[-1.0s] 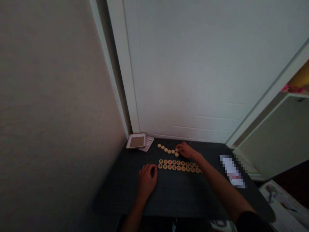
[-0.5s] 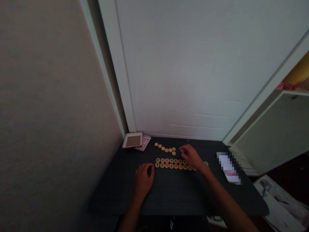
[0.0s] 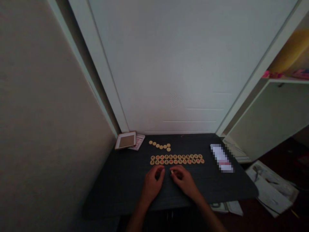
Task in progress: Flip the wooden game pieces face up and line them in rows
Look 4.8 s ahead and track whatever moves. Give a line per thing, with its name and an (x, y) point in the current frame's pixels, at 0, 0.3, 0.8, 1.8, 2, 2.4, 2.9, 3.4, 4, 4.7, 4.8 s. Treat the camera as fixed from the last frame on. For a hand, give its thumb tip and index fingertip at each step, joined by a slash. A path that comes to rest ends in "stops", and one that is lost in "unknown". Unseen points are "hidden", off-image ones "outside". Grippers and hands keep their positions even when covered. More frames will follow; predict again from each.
left hand: (163, 170)/(164, 168) (171, 172)/(172, 170) (171, 173)/(172, 172) (172, 174)/(173, 171) (171, 173)/(172, 171) (170, 172)/(170, 171) (170, 174)/(172, 169) (171, 176)/(173, 171) (170, 172)/(171, 171) (171, 176)/(172, 170) (171, 176)/(173, 171)

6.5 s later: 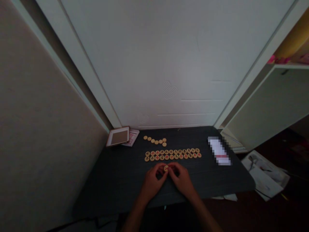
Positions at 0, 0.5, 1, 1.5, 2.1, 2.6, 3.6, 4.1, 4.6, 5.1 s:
round wooden game piece with red character: (166, 168) (159, 161) (142, 153) stops
round wooden game piece with red character: (165, 144) (165, 144) (165, 144) (165, 144) (165, 144) (165, 150) (165, 162) (165, 167) stops
left hand: (167, 171)/(168, 167) (159, 164)/(158, 159) (142, 155)/(141, 151) (143, 156)/(142, 152) (161, 146)/(161, 143) (167, 145)/(166, 146) (166, 163)/(167, 159) (166, 171)/(169, 167) (165, 170)/(167, 166) (165, 169)/(167, 165)

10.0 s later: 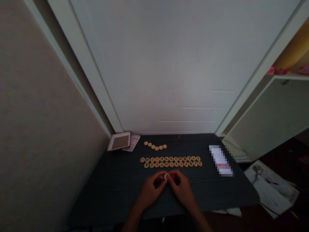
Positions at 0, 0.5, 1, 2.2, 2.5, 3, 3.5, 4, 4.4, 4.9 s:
round wooden game piece with red character: (166, 176) (166, 178) (166, 175) (165, 176) (158, 172) (138, 170) (139, 168) (139, 167) (140, 167) hidden
left hand: (167, 180)/(168, 174) (168, 181)/(168, 175) (166, 179)/(168, 173) (166, 180)/(167, 174) (158, 175)/(159, 169) (138, 172)/(139, 166) (138, 171)/(141, 167) (139, 170)/(144, 160) (140, 170)/(144, 162) (160, 150)/(164, 146)
right hand: (168, 177)/(167, 176) (169, 175)/(167, 177) (168, 176)/(167, 175) (168, 177)/(166, 176) (169, 176)/(167, 177) (169, 177)/(167, 178) (168, 177)/(166, 179) (168, 177)/(166, 179) (168, 177)/(167, 178) (181, 172)/(178, 170)

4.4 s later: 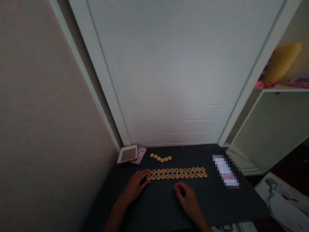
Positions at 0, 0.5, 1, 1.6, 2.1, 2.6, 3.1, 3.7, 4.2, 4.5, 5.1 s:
round wooden game piece with dark character: (170, 158) (170, 158) (173, 157) (175, 188) (175, 188) (174, 189) (174, 186) (174, 185) (176, 190) (176, 187) (175, 187)
left hand: (148, 181)/(152, 173) (166, 161)/(169, 157) (174, 159)/(177, 156) (176, 190)/(177, 184) (175, 189)/(176, 186) (174, 189)/(174, 184) (175, 188)/(175, 184) (175, 190)/(175, 185) (178, 194)/(179, 188) (177, 191)/(177, 185) (175, 187)/(175, 187)
right hand: (175, 187)/(173, 189) (187, 182)/(184, 181) (194, 170)/(192, 168) (180, 191)/(175, 188) (176, 192)/(173, 189) (175, 195)/(172, 186) (177, 191)/(174, 184) (178, 189)/(175, 184) (177, 189)/(176, 188) (178, 189)/(175, 185) (176, 191)/(174, 186)

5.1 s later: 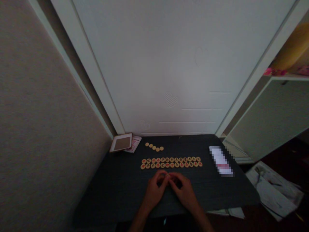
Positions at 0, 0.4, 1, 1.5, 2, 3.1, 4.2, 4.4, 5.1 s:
round wooden game piece with dark character: (169, 177) (169, 175) (170, 177) (169, 176) (169, 176) (169, 179) (168, 178) (168, 176) (140, 157)
left hand: (169, 177)/(169, 176) (169, 178)/(170, 174) (171, 181)/(171, 177) (170, 179)/(170, 175) (169, 178)/(170, 176) (172, 183)/(173, 177) (168, 177)/(170, 175) (169, 178)/(171, 174) (141, 157)/(141, 154)

